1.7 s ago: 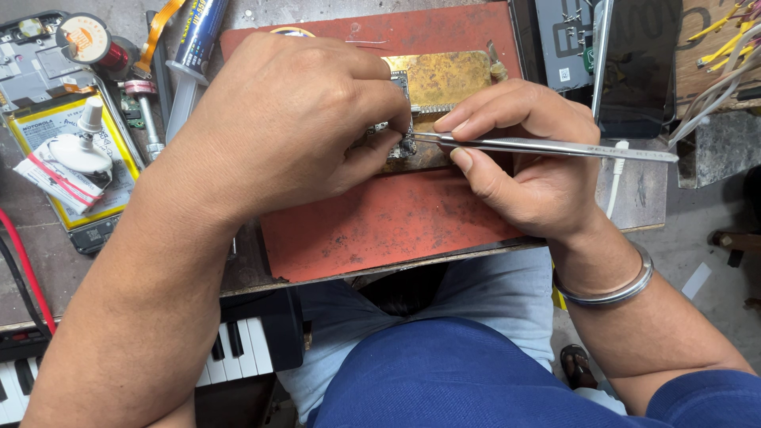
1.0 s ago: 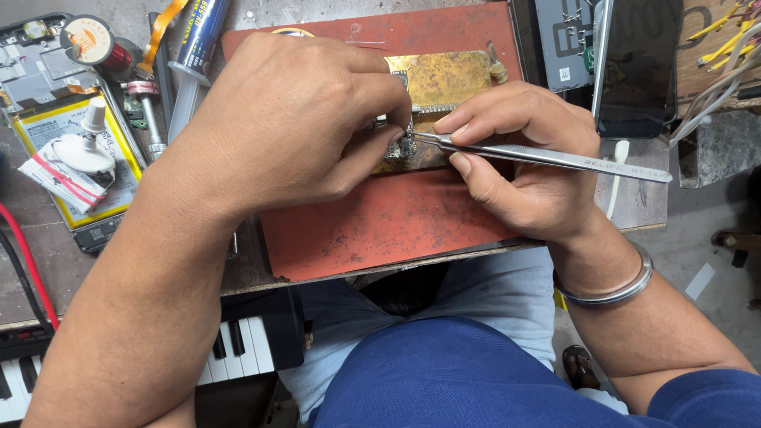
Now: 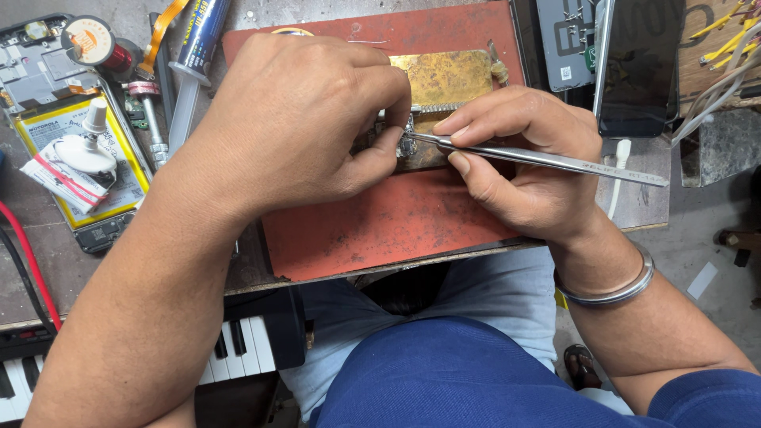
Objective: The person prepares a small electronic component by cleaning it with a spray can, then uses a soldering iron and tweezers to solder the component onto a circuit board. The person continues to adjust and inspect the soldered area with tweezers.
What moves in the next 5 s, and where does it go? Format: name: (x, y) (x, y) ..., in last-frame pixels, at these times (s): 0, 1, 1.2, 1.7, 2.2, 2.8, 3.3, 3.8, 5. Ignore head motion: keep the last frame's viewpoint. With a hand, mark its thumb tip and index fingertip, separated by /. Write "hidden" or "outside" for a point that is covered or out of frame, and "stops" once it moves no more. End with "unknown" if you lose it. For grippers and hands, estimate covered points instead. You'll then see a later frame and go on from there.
long steel tweezers: (537, 158) (535, 162) (535, 162) (530, 163) (530, 164) (528, 169) (530, 162) (534, 155) (533, 138)
left hand: (386, 134)/(375, 116) (381, 118)/(375, 107) (381, 127)/(379, 111) (380, 129)/(375, 113) (379, 136)/(377, 118) (383, 137)/(375, 121) (382, 135)/(379, 120) (381, 133)/(378, 118) (362, 98)/(360, 92)
right hand: (460, 151)/(465, 136) (456, 158)/(466, 141) (457, 156)/(465, 142) (454, 154)/(460, 141) (451, 156)/(457, 140) (455, 160)/(463, 144) (456, 153)/(465, 136) (461, 141)/(470, 127) (468, 143)/(499, 102)

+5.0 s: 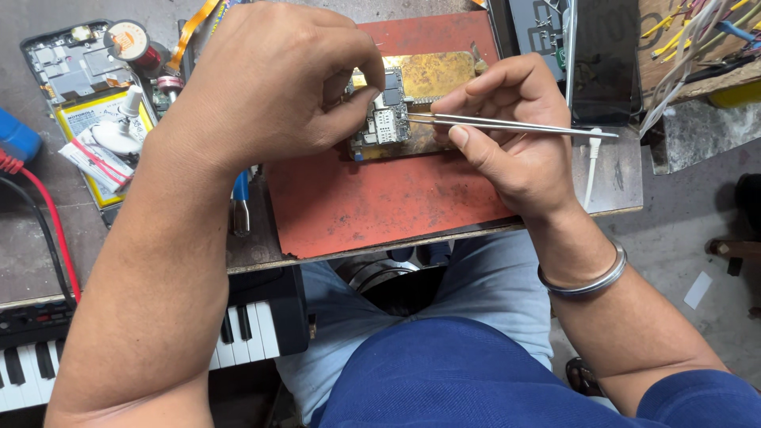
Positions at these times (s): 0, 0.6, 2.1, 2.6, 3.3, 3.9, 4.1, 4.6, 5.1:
long steel tweezers: (514, 125) (511, 128) (520, 100) (519, 101) (519, 103) (523, 118) stops
left hand: (363, 92)/(360, 86) (364, 92)/(367, 86) (368, 101)/(368, 88) (367, 128)/(379, 113) (371, 133)/(385, 117) (365, 129)/(378, 113) stops
right hand: (457, 132)/(483, 95) (453, 131)/(479, 94) (463, 120)/(492, 70) (462, 119)/(490, 75) (462, 120)/(489, 72) (466, 117)/(495, 96) (466, 120)/(492, 100) stops

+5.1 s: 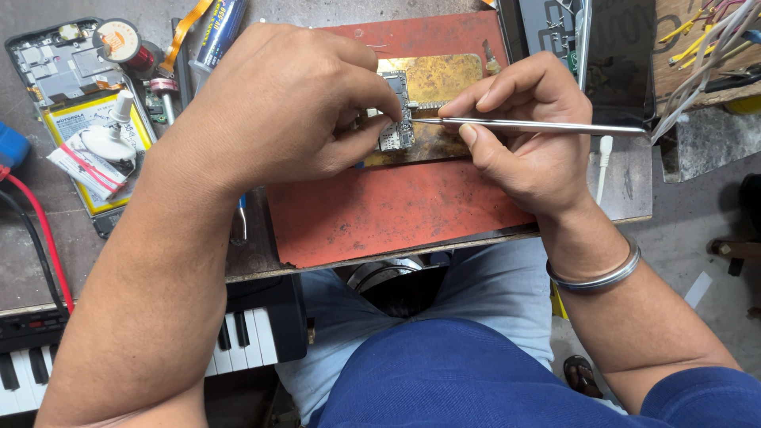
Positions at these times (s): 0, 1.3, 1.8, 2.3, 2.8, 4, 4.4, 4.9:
long steel tweezers: (527, 126) (522, 130) (523, 128) (524, 129) (530, 133) (542, 142) stops
left hand: (367, 133)/(380, 120) (367, 132)/(381, 119) (369, 132)/(381, 119) (368, 133)/(382, 117) (370, 134)/(382, 120) (381, 136)/(353, 136) stops
right hand: (470, 126)/(494, 106) (465, 130)/(492, 109) (466, 130)/(493, 109) (465, 129)/(494, 108) (471, 128)/(503, 104) (481, 145)/(510, 115) stops

